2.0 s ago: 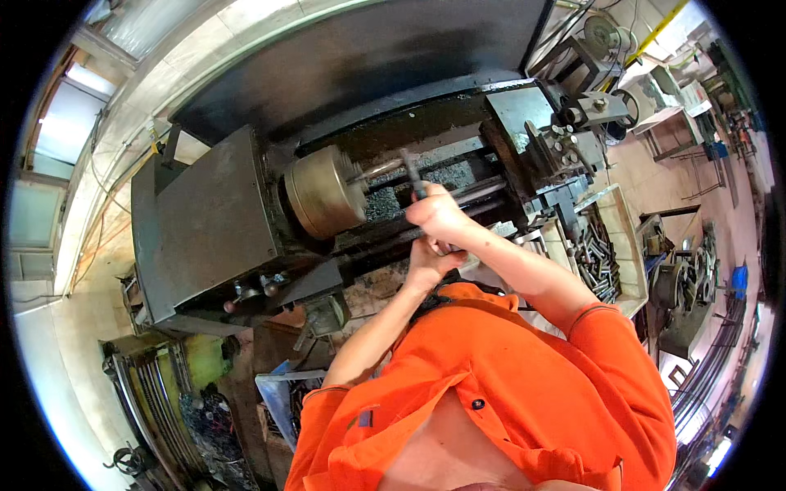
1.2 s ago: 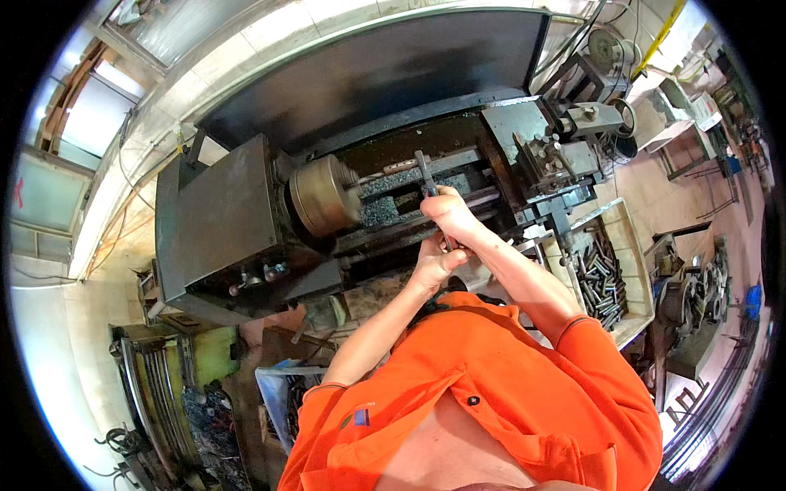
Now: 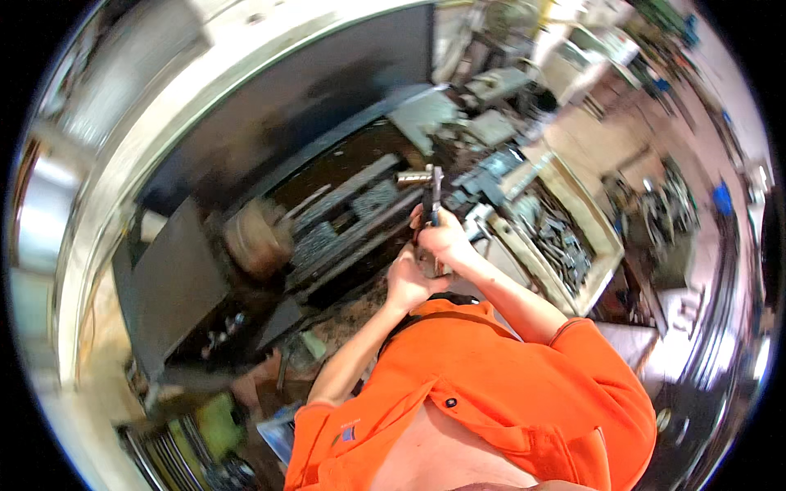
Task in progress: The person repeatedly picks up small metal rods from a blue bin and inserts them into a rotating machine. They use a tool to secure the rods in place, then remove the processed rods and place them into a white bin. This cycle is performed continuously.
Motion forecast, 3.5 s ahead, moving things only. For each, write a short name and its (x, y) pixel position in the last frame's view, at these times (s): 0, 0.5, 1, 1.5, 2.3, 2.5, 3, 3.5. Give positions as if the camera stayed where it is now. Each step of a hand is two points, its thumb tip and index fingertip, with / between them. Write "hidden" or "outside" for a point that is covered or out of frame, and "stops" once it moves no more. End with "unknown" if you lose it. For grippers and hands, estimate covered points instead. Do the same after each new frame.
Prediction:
locking pliers: (431, 206) (508, 275) (539, 274) (445, 280) (440, 290) (416, 284) (408, 310) (407, 299)
small metal rod: hidden hidden hidden hidden hidden (306, 422) (371, 318) (374, 306)
left hand: (448, 277)/(423, 249) (459, 317)/(452, 291) (347, 354)/(338, 354) (315, 444)/(310, 441) (324, 427)/(329, 429) (310, 434)/(322, 435) (360, 331)/(372, 332) (360, 310)/(371, 321)
right hand: (423, 236)/(416, 219) (510, 277)/(501, 272) (542, 247)/(524, 254) (446, 259)/(435, 274) (443, 269)/(432, 283) (427, 288)/(411, 289) (431, 330)/(419, 322) (423, 325)/(420, 310)

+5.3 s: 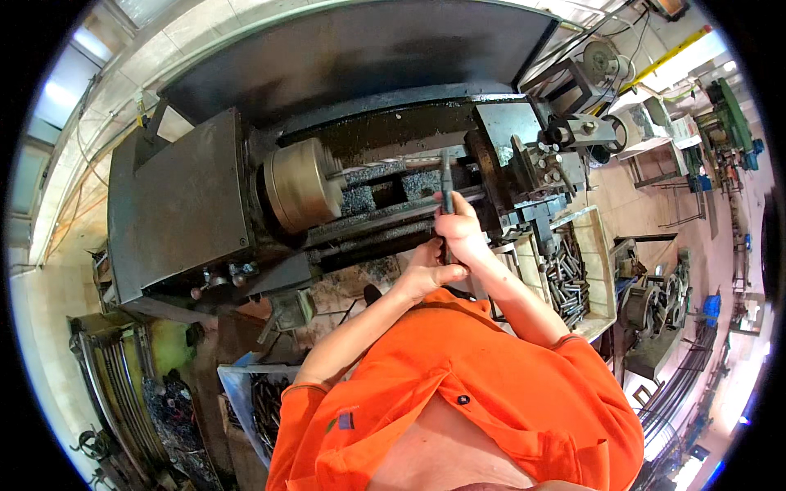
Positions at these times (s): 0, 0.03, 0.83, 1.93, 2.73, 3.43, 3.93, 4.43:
locking pliers: (447, 196) (449, 196) (413, 189) (409, 185) (391, 186) (392, 184) (435, 188) (520, 269)
small metal rod: (426, 161) (427, 162) (387, 160) (381, 161) (360, 163) (367, 159) (414, 154) (539, 255)
left hand: (462, 269)/(459, 245) (466, 269)/(463, 246) (441, 264)/(431, 254) (446, 259)/(435, 248) (433, 255)/(428, 248) (430, 256)/(424, 247) (456, 263)/(448, 250) (476, 316)/(470, 265)
right hand: (435, 218)/(428, 198) (439, 218)/(433, 198) (406, 218)/(402, 200) (403, 213)/(404, 203) (389, 208)/(392, 205) (387, 208)/(388, 204) (426, 206)/(424, 201) (496, 281)/(500, 255)

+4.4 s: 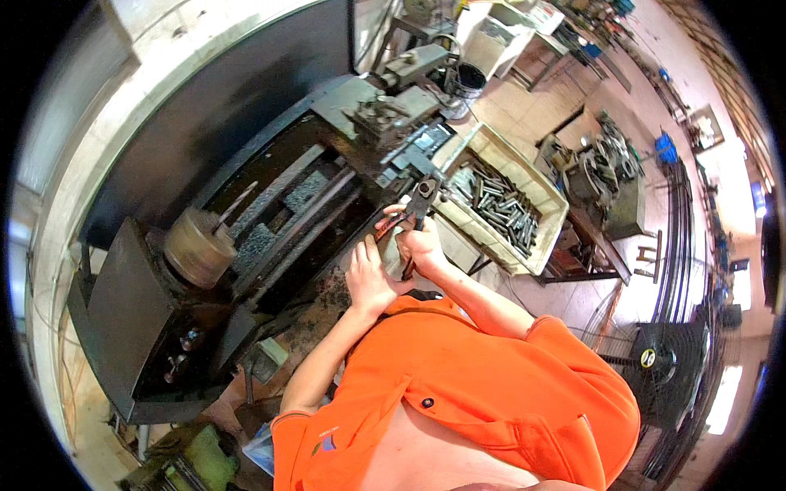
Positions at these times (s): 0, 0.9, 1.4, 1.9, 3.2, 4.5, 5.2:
locking pliers: (415, 211) (464, 240) (391, 266) (393, 267) (352, 305) (318, 199) (271, 211)
small metal rod: hidden hidden hidden hidden (316, 317) (289, 178) (239, 204)
left hand: (406, 276)/(371, 236) (315, 372)/(301, 372) (313, 436)/(308, 439) (313, 431)/(312, 429) (309, 333)/(315, 321) (361, 258)/(349, 239) (328, 250)/(327, 243)
right hand: (398, 234)/(387, 211) (474, 220)/(450, 224) (397, 236)/(386, 257) (395, 245)/(385, 266) (375, 320)/(365, 317) (317, 221)/(309, 208) (279, 234)/(277, 224)

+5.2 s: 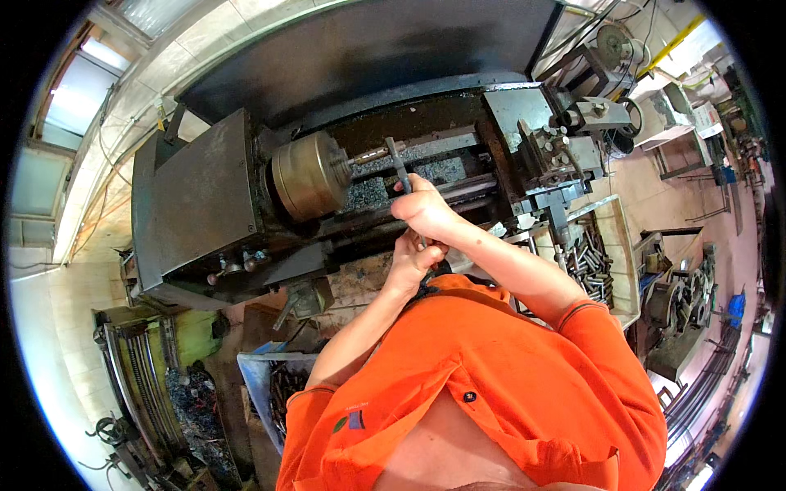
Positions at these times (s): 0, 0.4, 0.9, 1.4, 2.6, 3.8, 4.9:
locking pliers: (404, 178) (404, 177) (401, 178) (420, 176) (423, 174) (539, 250) (478, 284)
small metal rod: (375, 153) (376, 152) (373, 153) (393, 149) (396, 147) (552, 226) hidden
left hand: (441, 249)/(440, 239) (442, 253)/(437, 237) (440, 252)/(436, 242) (449, 250)/(442, 237) (456, 244)/(448, 235) (501, 308)/(494, 260) (290, 377)/(289, 374)
right hand: (400, 205)/(402, 191) (399, 205)/(403, 194) (400, 204)/(404, 195) (409, 202)/(412, 193) (412, 194)/(417, 193) (518, 272)/(520, 245) (516, 275)/(490, 280)

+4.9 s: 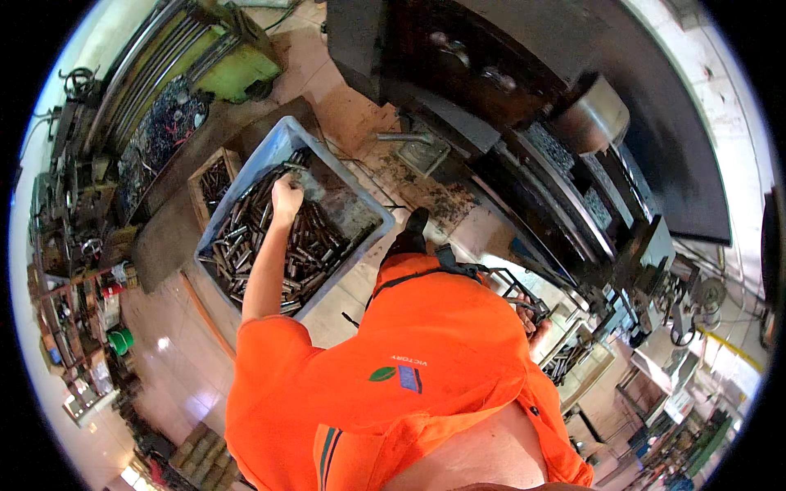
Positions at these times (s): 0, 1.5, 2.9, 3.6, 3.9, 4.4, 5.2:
locking pliers: (518, 295) (537, 291) (587, 260) (616, 222) (612, 200) (607, 198) (601, 192)
small metal rod: hidden (548, 264) (605, 234) (628, 193) (619, 171) (615, 169) (608, 164)
left hand: (299, 182)/(299, 178) (541, 253)/(536, 251) (530, 310)/(543, 290) (581, 274)/(585, 260) (588, 265)/(585, 254) (573, 260)/(571, 247) (564, 253)/(564, 244)
right hand: (548, 321)/(526, 302) (521, 320)/(522, 301) (566, 261)/(573, 256) (598, 224)/(603, 219) (590, 204)/(593, 203) (587, 203)/(592, 202) (583, 197)/(587, 195)

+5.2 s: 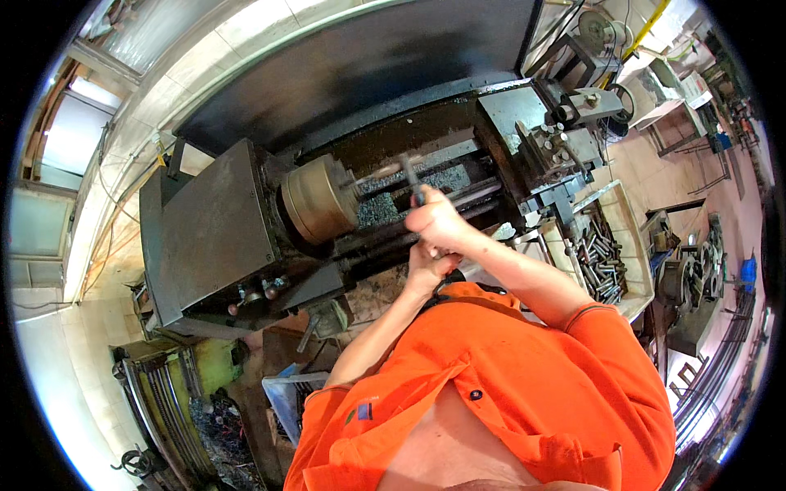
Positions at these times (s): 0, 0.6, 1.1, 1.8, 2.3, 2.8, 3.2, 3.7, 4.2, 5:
locking pliers: (415, 189) (422, 188) (419, 185) (393, 190) (397, 190) (409, 184) (485, 194) (558, 250) (609, 301) (510, 271)
small metal rod: (389, 169) (395, 167) (393, 167) (371, 173) (371, 175) (383, 168) (478, 159) (578, 236) hidden hidden
left hand: (455, 257)/(449, 251) (468, 256)/(457, 251) (470, 248)/(460, 246) (445, 252)/(439, 246) (451, 250)/(446, 246) (461, 250)/(454, 240) (488, 266)/(467, 231) (519, 302)/(509, 253) (447, 313)/(432, 296) (307, 394)/(307, 393)
right hand: (410, 216)/(413, 206) (415, 211)/(418, 200) (417, 210)/(422, 202) (395, 218)/(394, 220) (395, 209)/(404, 213) (407, 204)/(416, 208) (475, 220)/(466, 202) (535, 268)/(536, 246) (623, 280)/(607, 269) (515, 258)/(497, 266)

